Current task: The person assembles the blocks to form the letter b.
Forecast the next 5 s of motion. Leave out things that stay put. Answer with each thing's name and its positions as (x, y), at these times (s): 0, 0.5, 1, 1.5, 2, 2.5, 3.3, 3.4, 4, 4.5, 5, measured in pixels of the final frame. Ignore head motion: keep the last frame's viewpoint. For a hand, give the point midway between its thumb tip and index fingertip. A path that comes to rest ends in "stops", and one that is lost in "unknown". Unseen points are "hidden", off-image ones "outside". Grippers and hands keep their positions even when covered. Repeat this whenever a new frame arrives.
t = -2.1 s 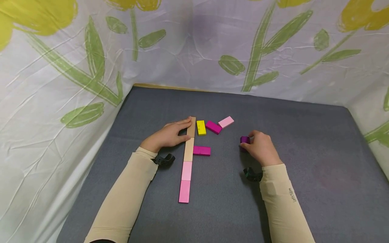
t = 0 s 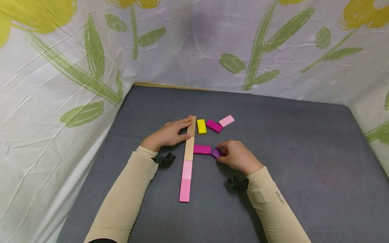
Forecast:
magenta block: (214, 126) (214, 126) (214, 126) (214, 126) (214, 126) (214, 126) (225, 135) (227, 137) (235, 150) (238, 161) (233, 169)
right hand: (213, 154) (213, 154) (213, 153) (215, 147) (219, 140) (218, 132) (224, 141) (225, 143) (230, 154) (233, 164) (229, 170)

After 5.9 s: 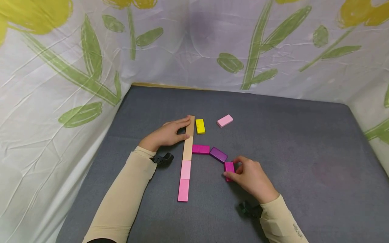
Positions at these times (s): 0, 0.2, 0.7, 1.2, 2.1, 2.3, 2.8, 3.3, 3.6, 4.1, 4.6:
light pink block: (225, 121) (225, 121) (225, 121) (225, 121) (225, 121) (225, 121) (225, 120) (234, 128) (237, 134) (241, 144) (242, 153)
right hand: (225, 169) (225, 169) (227, 164) (233, 157) (231, 134) (230, 126) (226, 127) (231, 133) (235, 140) (238, 148) (240, 156)

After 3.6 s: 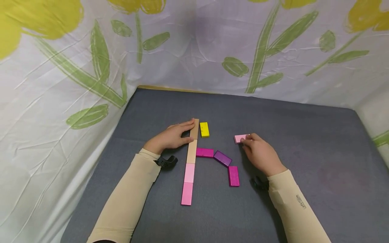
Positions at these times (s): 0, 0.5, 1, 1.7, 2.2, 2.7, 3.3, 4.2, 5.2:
light pink block: (242, 138) (245, 148) (246, 158) (252, 177) (250, 192) (238, 201) (221, 204) (205, 202) (201, 200)
right hand: (239, 144) (242, 152) (244, 160) (249, 179) (249, 193) (237, 203) (221, 208) (206, 206) (198, 204)

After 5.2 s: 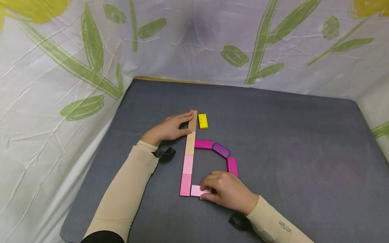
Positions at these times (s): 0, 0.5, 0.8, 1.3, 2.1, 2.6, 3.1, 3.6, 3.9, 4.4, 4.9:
yellow block: (203, 121) (203, 121) (203, 121) (203, 121) (203, 121) (203, 121) (203, 121) (205, 122) (210, 125) (217, 129) (228, 134)
right hand: (196, 194) (195, 195) (195, 195) (195, 191) (209, 157) (205, 134) (200, 123) (203, 127) (208, 131) (216, 135) (223, 140)

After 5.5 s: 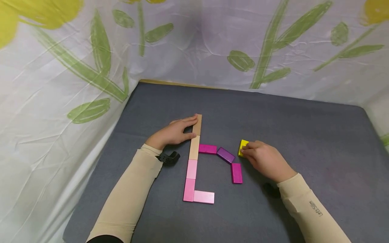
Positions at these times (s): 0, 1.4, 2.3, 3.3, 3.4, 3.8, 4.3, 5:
yellow block: (244, 148) (255, 183) (243, 196) (227, 193) stops
right hand: (240, 155) (247, 190) (236, 204) (220, 202) (219, 201) (218, 201) (217, 200) (224, 187)

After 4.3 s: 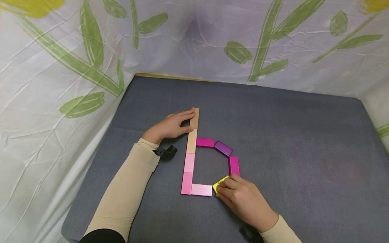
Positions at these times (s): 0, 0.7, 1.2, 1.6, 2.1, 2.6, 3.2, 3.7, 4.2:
right hand: (214, 193) (222, 180) (232, 163) (229, 162) (229, 164) (228, 165) (227, 166) (230, 160) (222, 148)

